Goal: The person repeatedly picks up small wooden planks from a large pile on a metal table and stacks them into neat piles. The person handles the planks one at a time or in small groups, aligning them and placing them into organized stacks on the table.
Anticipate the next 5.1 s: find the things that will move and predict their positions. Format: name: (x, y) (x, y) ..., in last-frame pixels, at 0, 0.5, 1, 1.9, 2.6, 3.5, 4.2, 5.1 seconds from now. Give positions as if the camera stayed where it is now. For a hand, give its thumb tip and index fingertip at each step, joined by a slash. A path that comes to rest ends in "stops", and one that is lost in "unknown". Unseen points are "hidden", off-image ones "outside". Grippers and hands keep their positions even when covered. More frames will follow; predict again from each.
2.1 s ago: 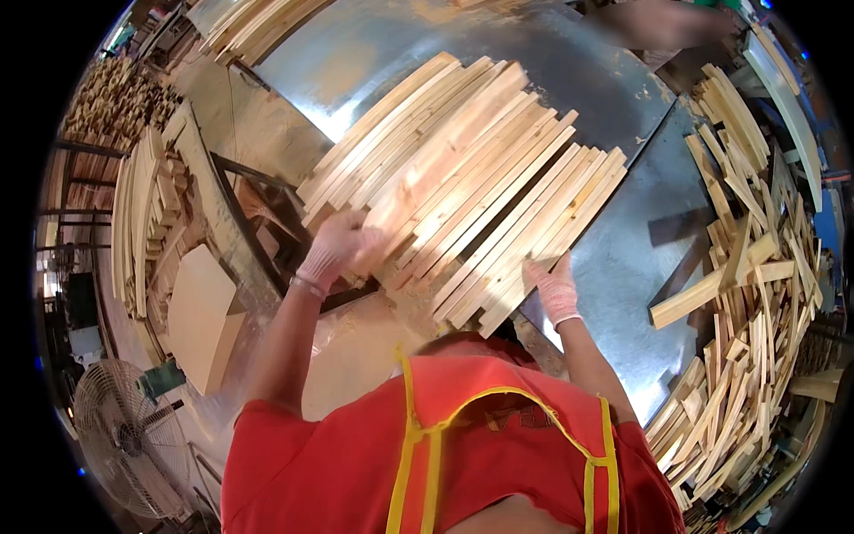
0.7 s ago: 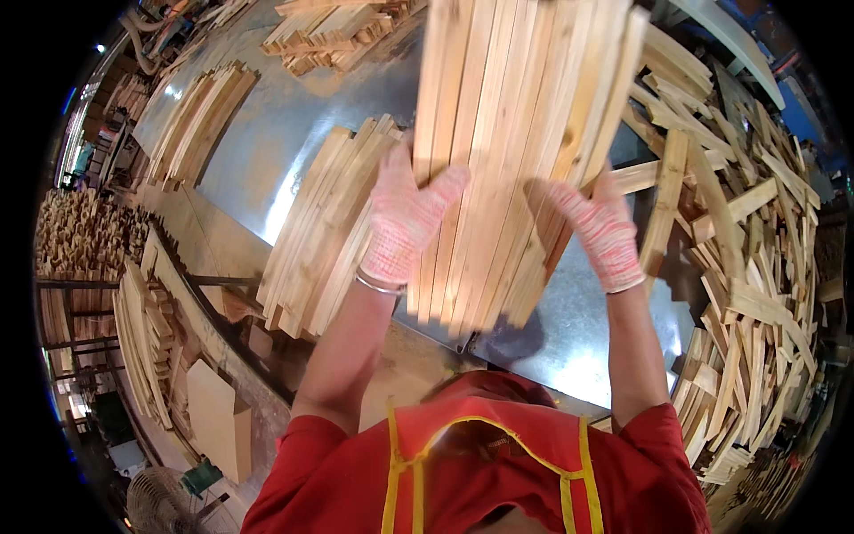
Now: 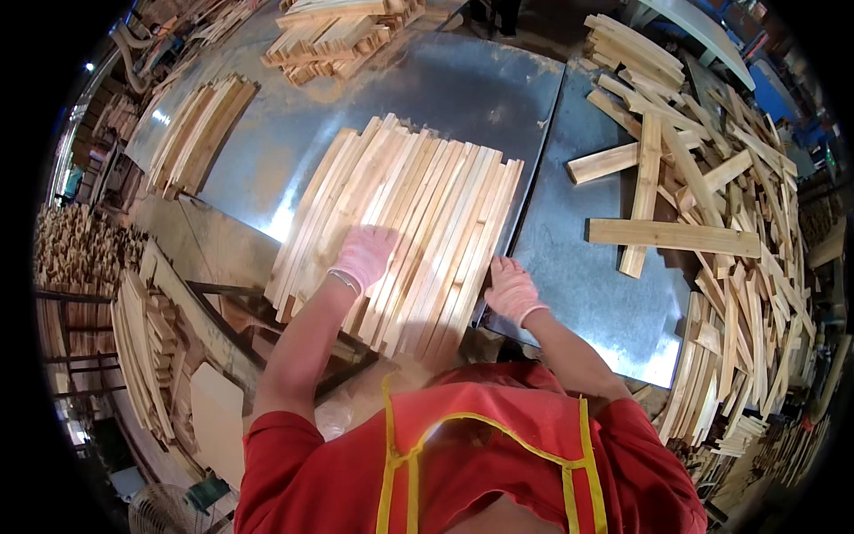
wooden plank: (674, 238) (613, 176) (626, 177) (479, 246) hidden hidden hidden hidden
yellowish wooden plank: (645, 194) (645, 194) (627, 220) (483, 247) (445, 252) (445, 252) hidden hidden
wooden plank: hidden hidden hidden (704, 175) (679, 188) (501, 247) (460, 276) hidden
wooden plank: hidden hidden hidden hidden (632, 206) (632, 206) (571, 216) (499, 233)
wide wooden plank: hidden hidden hidden hidden hidden (704, 235) (690, 243) (513, 243)
left hand: (382, 253)/(392, 228) (549, 287)/(550, 243) (570, 244)/(557, 210) (456, 309)/(443, 285) (570, 312)/(561, 277) (501, 281)/(478, 245) (557, 284)/(542, 247) (474, 303)/(466, 263)
right hand: (492, 286)/(501, 256) (635, 209)/(636, 205) (626, 216)/(625, 209) (447, 298)/(442, 284) (670, 218)/(681, 200) (493, 330)/(494, 313) (669, 229)/(667, 228) (592, 312)/(586, 296)

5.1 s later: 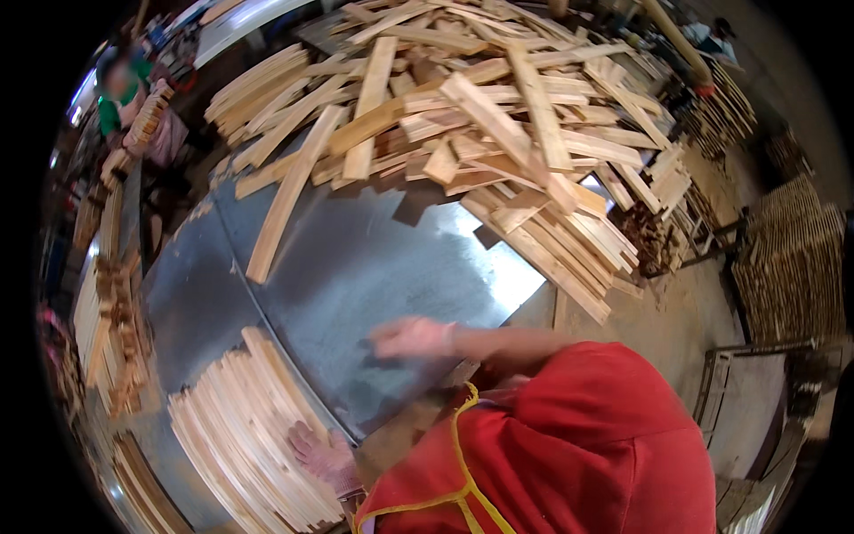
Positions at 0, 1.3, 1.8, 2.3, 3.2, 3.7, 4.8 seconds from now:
wide wooden plank: (294, 390) (307, 423) hidden hidden hidden hidden hidden
small bundle of wooden planks: (554, 247) (406, 345) (310, 415) (298, 408) (241, 453) stops
knotty wooden plank: (504, 133) (504, 133) (504, 133) (504, 133) (365, 191) (287, 316) (259, 435)
wooden plank: hidden (501, 195) (501, 195) (501, 195) (501, 195) (425, 252) (263, 402)
curved wooden plank: hidden (331, 166) (331, 166) (331, 166) (331, 166) (331, 166) (288, 180)
left hand: (337, 435)/(301, 425) (441, 391)/(417, 381) (360, 429)/(323, 429) (372, 417)/(348, 403) (288, 425)/(260, 410) (327, 385)/(291, 371) (301, 451)/(284, 447)
right hand: (387, 355)/(378, 341) (431, 334)/(426, 318) (359, 387)/(357, 360) (336, 398)/(338, 374) (345, 212)/(368, 207) (414, 237)/(420, 215) (317, 190)/(315, 155)

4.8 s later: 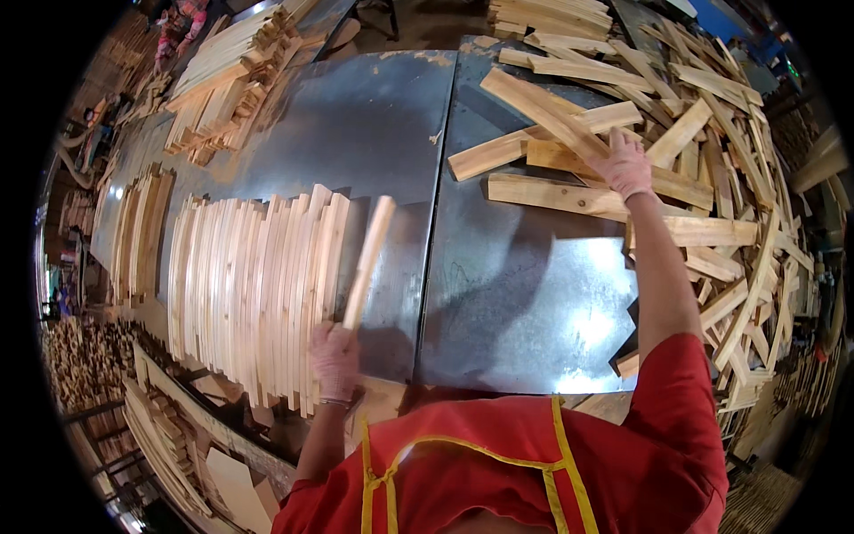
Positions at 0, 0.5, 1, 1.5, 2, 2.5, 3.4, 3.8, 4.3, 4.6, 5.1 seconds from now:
wooden plank: (364, 274) (335, 292) hidden hidden hidden hidden hidden hidden hidden hidden hidden
curved wooden plank: (554, 117) (477, 267) (333, 281) hidden hidden hidden hidden hidden hidden hidden hidden
wooden plank: hidden (652, 257) (652, 257) (670, 253) (535, 262) (327, 314) hidden hidden hidden hidden hidden
wooden plank: (694, 320) (694, 320) (694, 320) (684, 293) (534, 263) (355, 298) hidden hidden hidden hidden hidden
knotty pale plank: (567, 198) (567, 198) (567, 198) (567, 198) (567, 198) (503, 285) (351, 305) (351, 305) hidden hidden hidden
thin curved plank: hidden hidden hidden hidden hidden (751, 296) (665, 140) (474, 256) (367, 311) stops
orange-brown wooden plank: (607, 170) (607, 170) (607, 170) (607, 170) (607, 170) (607, 170) (607, 170) (607, 170) (519, 221) (500, 212) (266, 383)
left hand: (356, 340)/(342, 322) (401, 336)/(379, 296) (348, 340)/(326, 310) (570, 314)/(569, 269) (493, 367)/(476, 312) (354, 381)/(333, 357) (462, 359)/(459, 327) (420, 363)/(401, 334) (332, 408)/(318, 405) (329, 407)/(342, 406) (303, 392)/(319, 392)
right hand: (588, 163)/(609, 134) (473, 273)/(455, 259) (660, 290)/(689, 303) (649, 305)/(682, 304) (516, 307)/(527, 274) (512, 297)/(513, 277) (667, 191)/(680, 166) (483, 266)/(488, 242) (523, 225)/(515, 180) (502, 200)/(505, 180) (361, 292)/(374, 301)

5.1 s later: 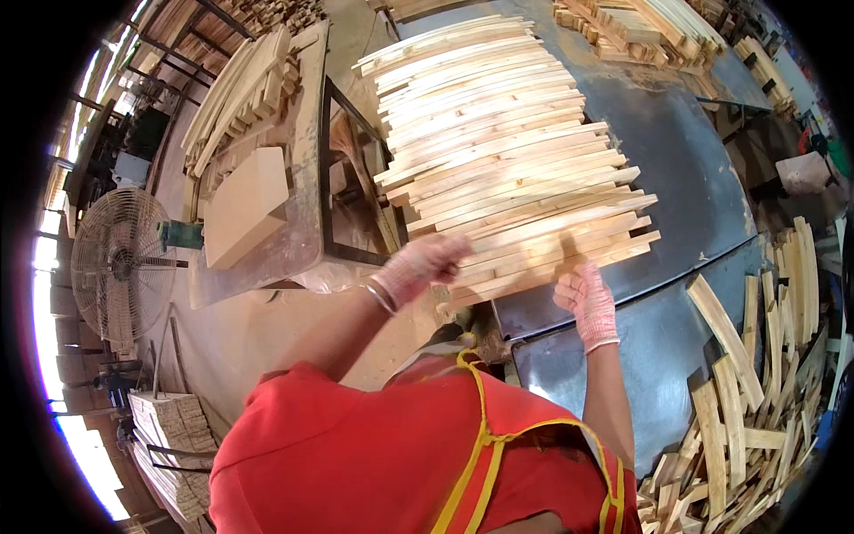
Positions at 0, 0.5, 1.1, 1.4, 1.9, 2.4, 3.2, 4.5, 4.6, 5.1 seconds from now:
orange-brown wooden plank: (547, 234) (489, 157) (487, 148) hidden hidden hidden hidden hidden hidden hidden
reddish curved plank: hidden (574, 248) (585, 239) (550, 158) (444, 180) (463, 114) (456, 121) stops
bundle of straight wooden planks: hidden hidden hidden hidden (598, 192) (598, 192) (574, 229) (570, 242) (553, 242) (562, 248)
curved wooden plank: hidden hidden hidden hidden hidden (694, 432) (712, 336) stops
left hand: (463, 241)/(464, 256) (412, 196)/(422, 207) (435, 166)/(449, 184) (438, 170)/(451, 156) (453, 185)/(478, 165) (457, 123)/(454, 84) (439, 261)/(443, 255) (518, 201)/(546, 185) (488, 203)/(512, 193) (466, 254)/(465, 236)
right hand: (582, 259)/(566, 269) (561, 235)/(551, 234) (554, 225)/(546, 225) (536, 117)/(536, 129) (510, 240)/(540, 202) (689, 405)/(685, 403) (593, 287)/(598, 290) (589, 298)/(630, 293) (546, 318)/(582, 306) (509, 320)/(533, 321)

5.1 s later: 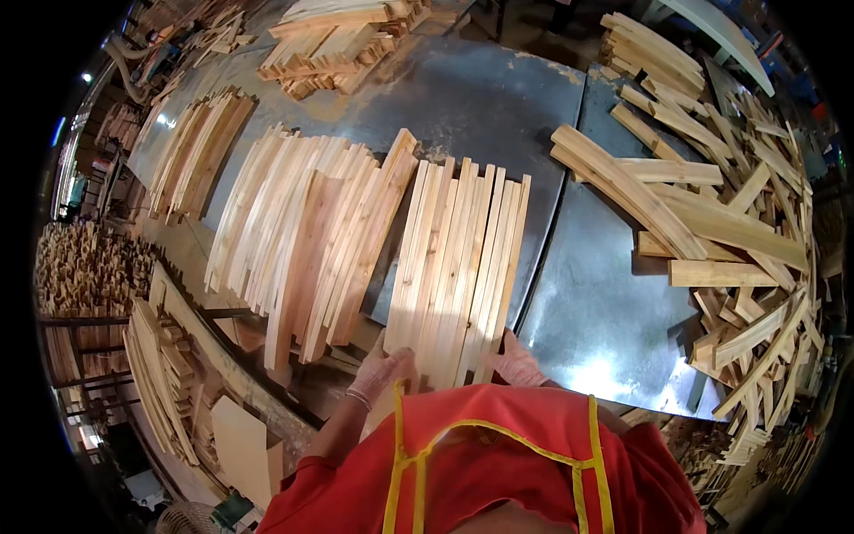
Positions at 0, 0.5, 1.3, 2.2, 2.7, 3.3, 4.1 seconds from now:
bundle of straight wooden planks: (458, 274) (478, 113) (453, 59) stops
curved wooden plank: (632, 190) (632, 190) (550, 189) (421, 244) (388, 238) hidden hidden
pinkish wooden plank: (621, 198) (597, 186) (561, 172) (558, 233) stops
wooden plank: hidden hidden hidden (717, 340) (717, 340) (709, 364) (506, 272)
left hand: (406, 345)/(394, 329) (429, 144)/(427, 154) (401, 206)/(382, 168) (418, 277)/(406, 264) (411, 271)/(405, 229) (539, 314)/(559, 275) (475, 331)/(463, 313)
right hand: (482, 351)/(500, 329) (526, 144)/(535, 142) (551, 231)/(569, 188) (416, 311)/(427, 292) (698, 354)/(687, 349) (692, 346)/(685, 349) (473, 326)/(479, 300)

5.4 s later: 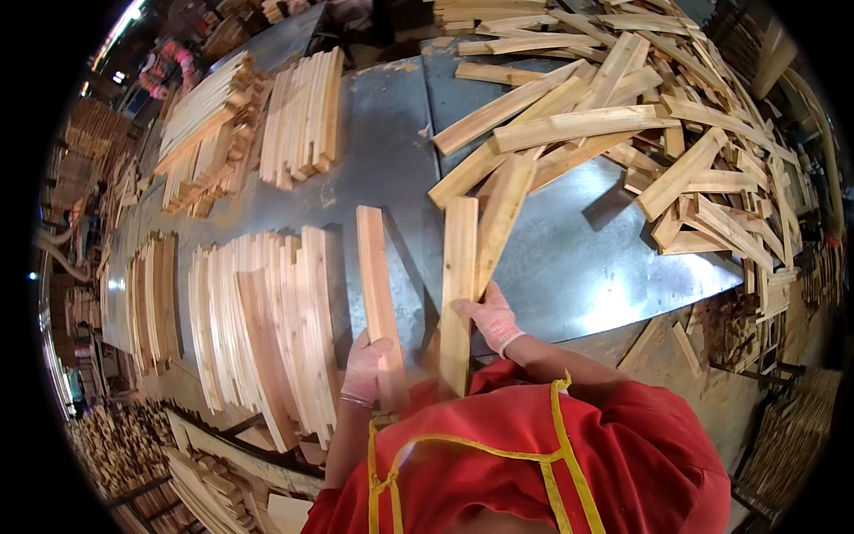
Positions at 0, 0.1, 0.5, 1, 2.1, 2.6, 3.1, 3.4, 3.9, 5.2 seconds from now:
pinkish wooden plank: (379, 300) (361, 307) (328, 324) hidden hidden hidden hidden hidden hidden hidden
pair of yellowish planks: (474, 260) (456, 265) (398, 261) (338, 271) (337, 283) hidden hidden hidden hidden hidden
handful of wooden planks: hidden hidden hidden hidden (581, 136) (579, 148) (543, 172) (465, 246) (367, 282) (380, 289)
wooden plank: hidden hidden hidden hidden hidden hidden (658, 151) (658, 151) (658, 151) (497, 223)
wooden plank: hidden hidden (685, 176) (685, 176) (685, 176) (685, 176) (685, 176) (685, 176) (685, 176) (622, 222)
left hand: (386, 344)/(385, 323) (379, 351)/(369, 330) (416, 331)/(373, 300) (338, 335)/(317, 317) (353, 356)/(326, 332) (498, 179)/(485, 131) (494, 263)/(480, 240) (435, 330)/(436, 325) (400, 384)/(355, 365) (500, 332)/(500, 312)
right hand: (459, 300)/(470, 282) (441, 302)/(453, 286) (397, 299)/(406, 291) (619, 144)/(615, 151) (528, 248)/(524, 246) (597, 165)/(599, 166) (529, 235)/(527, 218) (475, 286)/(473, 276) (392, 352)/(396, 338) (570, 282)/(557, 266)

